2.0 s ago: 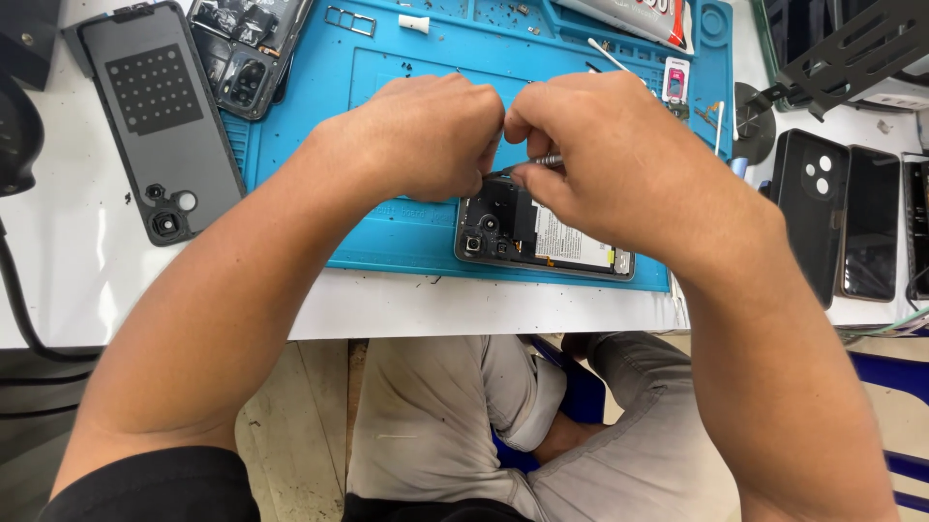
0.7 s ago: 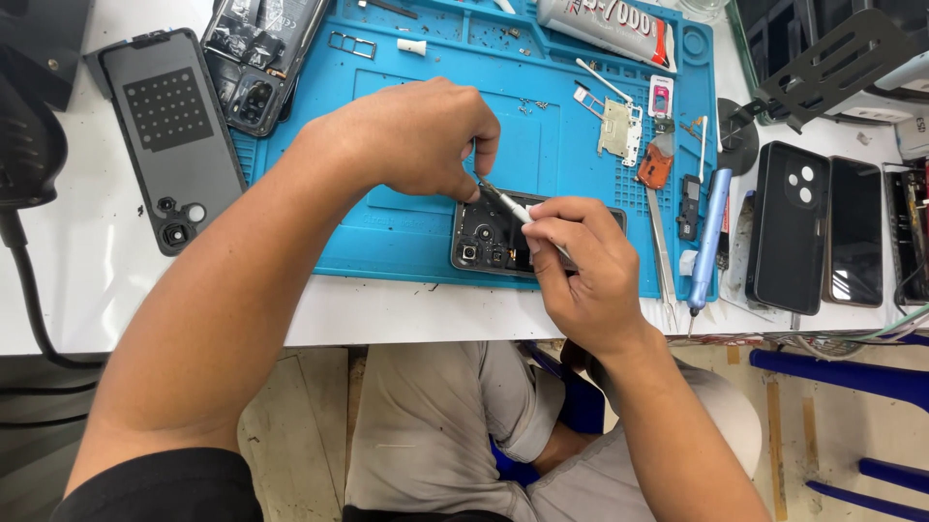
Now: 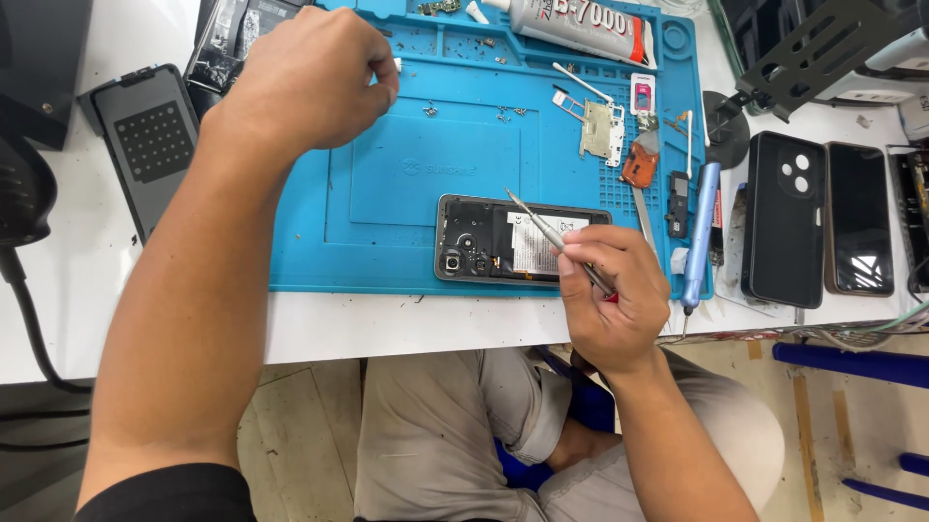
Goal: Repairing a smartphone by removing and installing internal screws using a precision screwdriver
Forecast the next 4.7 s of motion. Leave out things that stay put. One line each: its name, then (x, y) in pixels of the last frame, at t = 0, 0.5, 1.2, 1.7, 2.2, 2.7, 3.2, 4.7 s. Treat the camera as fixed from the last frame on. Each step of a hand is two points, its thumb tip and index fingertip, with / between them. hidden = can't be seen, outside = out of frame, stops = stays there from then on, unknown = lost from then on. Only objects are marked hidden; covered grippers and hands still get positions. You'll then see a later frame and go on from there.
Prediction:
silver precision screwdriver with red cap: (560, 244) (557, 242) (546, 242) (545, 244) (552, 249) (550, 257) (593, 233) (492, 179)
left hand: (366, 88)/(380, 99) (374, 107)/(377, 102) (374, 109)/(381, 99) (372, 112)/(398, 112) (383, 112)/(399, 121) (422, 87)/(436, 91) (452, 92)/(467, 97) (464, 112)/(470, 112)
right hand: (565, 255)/(568, 254) (565, 256)/(562, 250) (559, 262)/(555, 255) (560, 263)/(555, 256) (560, 254)/(556, 255) (558, 269)/(559, 263) (602, 252)/(621, 248) (505, 167)/(533, 123)

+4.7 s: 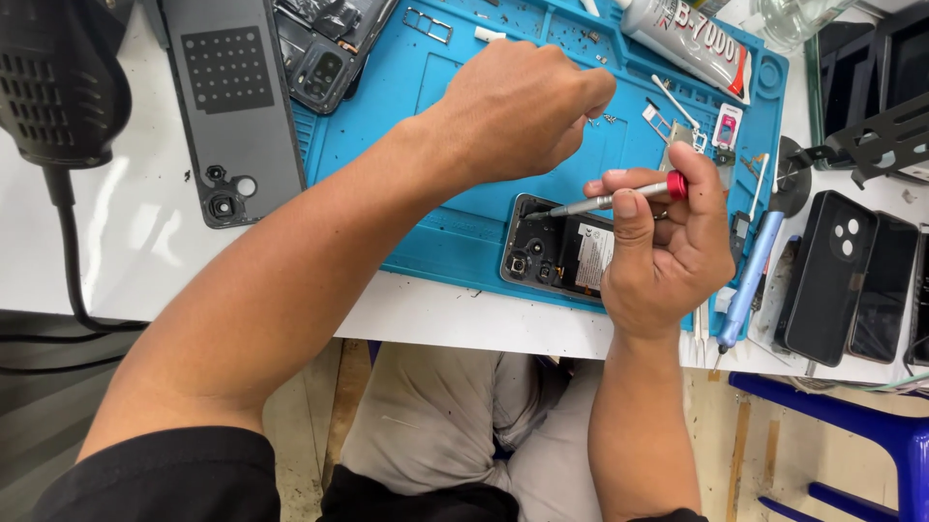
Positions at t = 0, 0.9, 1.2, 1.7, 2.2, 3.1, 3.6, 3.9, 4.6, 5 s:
silver precision screwdriver with red cap: (610, 200) (588, 205) (593, 194) (593, 189) (594, 191) (600, 191) (598, 193) (600, 192) (614, 196) (619, 204)
left hand: (567, 114)/(573, 114) (563, 166)/(545, 142) (554, 183)/(537, 142) (501, 193)/(515, 201) (498, 209)/(512, 208) (505, 210)/(512, 215) (506, 208)/(517, 215) (505, 208)/(516, 215) (506, 215)/(517, 216) (495, 158)/(499, 179)
right hand: (630, 192)/(672, 153) (569, 210)/(627, 172) (578, 200)/(631, 152) (574, 192)/(635, 149) (577, 194)/(636, 149) (580, 197)/(652, 144) (582, 202)/(653, 146) (581, 202)/(657, 144) (595, 201)/(674, 150) (602, 206)/(684, 150)

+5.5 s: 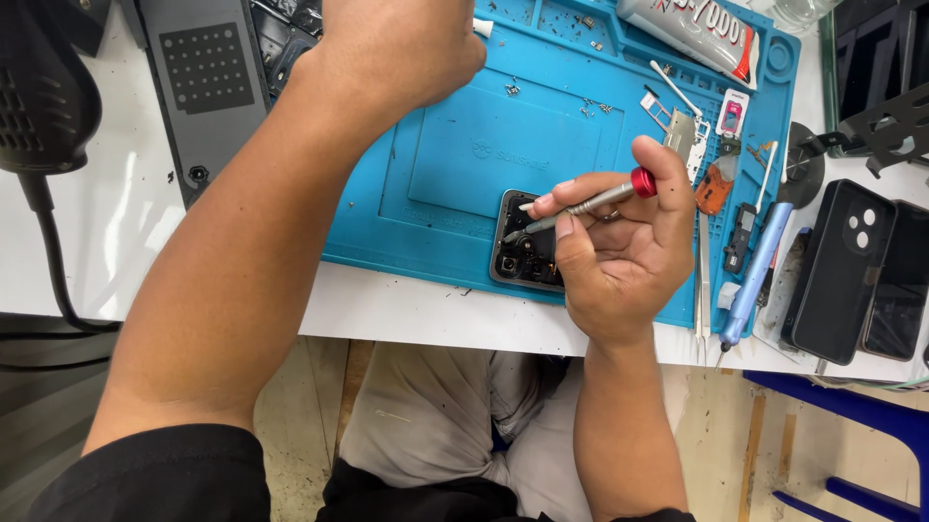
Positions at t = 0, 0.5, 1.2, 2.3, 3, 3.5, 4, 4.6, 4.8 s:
silver precision screwdriver with red cap: (584, 207) (562, 229) (560, 219) (535, 237) (545, 238) (556, 235) (564, 235) stops
left hand: (435, 31)/(431, 41) (452, 27)/(447, 49) (500, 184)/(478, 142) (498, 203)/(489, 184) (487, 196)/(489, 193) (484, 198)/(489, 194) (482, 195)/(487, 192) (482, 183)/(485, 196) (492, 212)/(496, 218)
right hand: (569, 212)/(639, 146) (535, 229)/(594, 190) (534, 230)/(591, 168) (504, 257)/(541, 207) (528, 245)/(562, 205) (544, 248)/(593, 196) (560, 239)/(607, 198) (554, 243)/(611, 183) (557, 237)/(609, 186)

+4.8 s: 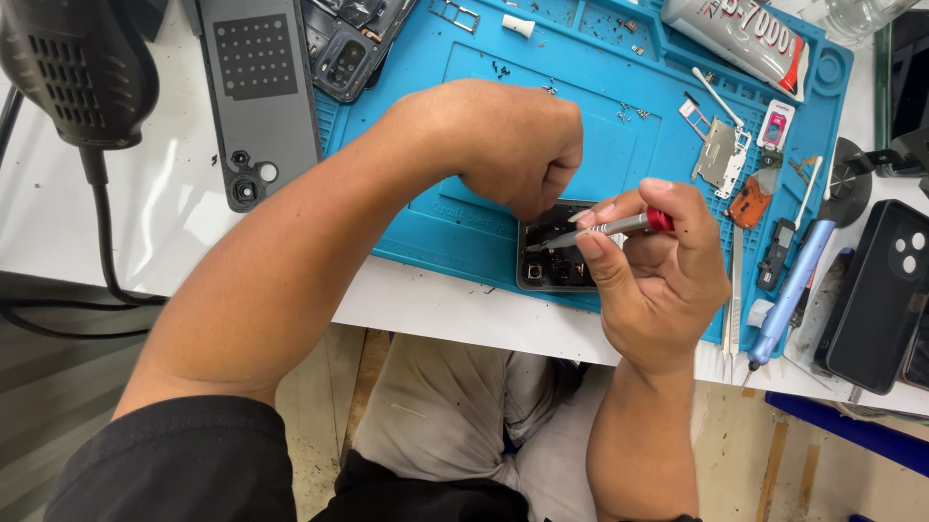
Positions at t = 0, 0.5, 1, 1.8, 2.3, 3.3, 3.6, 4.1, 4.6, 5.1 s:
silver precision screwdriver with red cap: (602, 231) (604, 232) (604, 233) (644, 227) (666, 224) (608, 247) (581, 263) (591, 256) (598, 256) (598, 259)
left hand: (524, 209)/(527, 216) (506, 242)/(518, 248) (507, 239)/(519, 245) (515, 226)/(514, 223) (495, 76)/(497, 70) (527, 216)/(515, 187) stops
right hand: (590, 236)/(649, 186) (592, 241)/(655, 187) (581, 245)/(653, 188) (630, 231)/(733, 182) (653, 226)/(765, 186) (594, 252)/(653, 197) (556, 273)/(608, 236) (596, 259)/(632, 218) (588, 269)/(630, 221) (595, 270)/(631, 224)

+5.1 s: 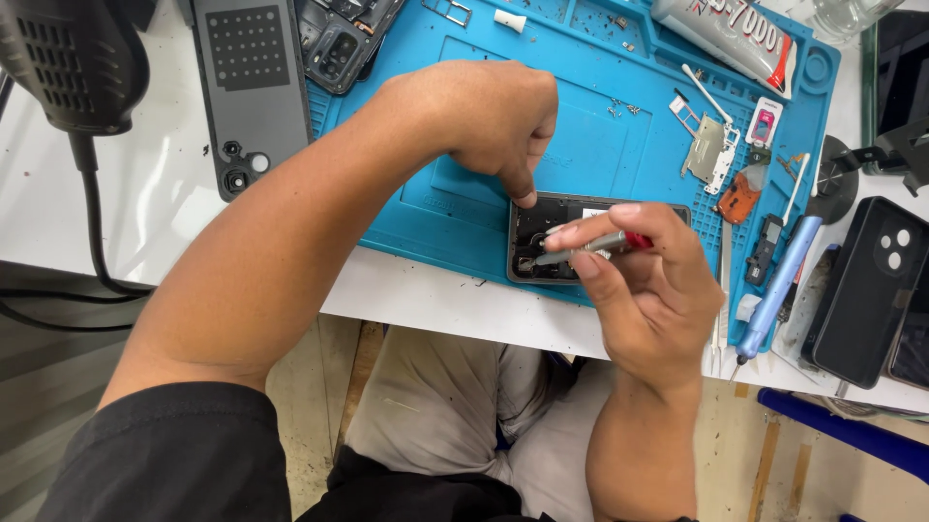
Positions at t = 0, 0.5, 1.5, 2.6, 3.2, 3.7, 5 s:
silver precision screwdriver with red cap: (588, 248) (583, 247) (591, 244) (603, 238) (620, 227) (606, 236) (604, 229)
left hand: (523, 210)/(510, 180) (523, 210)/(508, 180) (525, 211)/(506, 176) (508, 239)/(518, 231) (515, 206)/(518, 213) (526, 83)/(530, 89) (530, 213)/(525, 197)
right hand: (584, 259)/(619, 213) (561, 264)/(616, 215) (572, 260)/(626, 207) (586, 250)/(657, 185) (604, 235)/(689, 174) (584, 243)/(651, 197) (576, 244)/(641, 184)

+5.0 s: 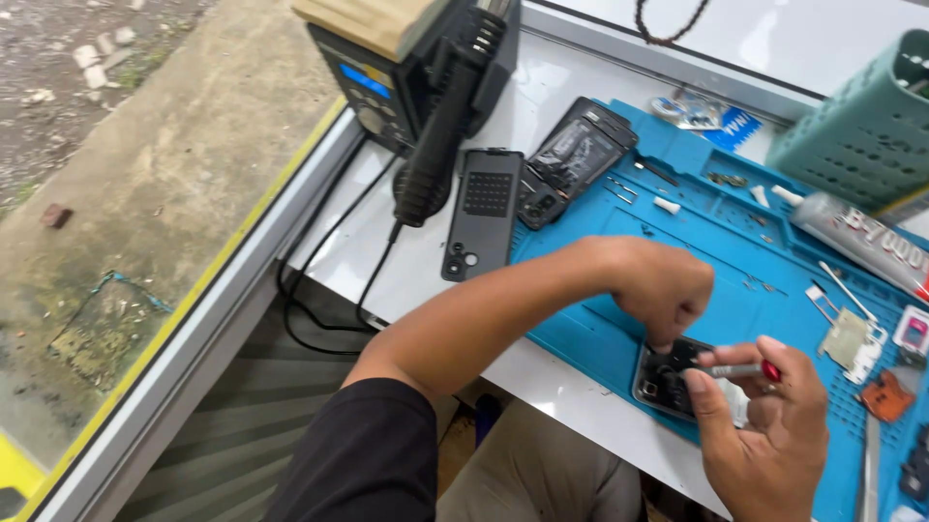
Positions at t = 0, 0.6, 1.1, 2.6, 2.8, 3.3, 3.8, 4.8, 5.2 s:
silver precision screwdriver with red cap: (729, 371) (716, 372) (722, 370) (734, 374) (736, 375) (741, 376) (736, 374) (768, 382) (900, 404)
left hand: (659, 346)/(657, 332) (647, 335)/(649, 343) (654, 344)/(661, 350) (648, 343)/(650, 353) (647, 342)/(650, 353) (642, 366)/(654, 367) (640, 364)/(652, 365) (652, 312)/(660, 328) (643, 211)/(631, 221)
right hand: (700, 378)/(766, 341) (703, 379)/(753, 346) (697, 377)/(762, 344) (711, 380)/(780, 350) (718, 379)/(781, 351) (724, 380)/(791, 351) (723, 380)/(790, 351) (758, 382)/(850, 369) (867, 400)/outside

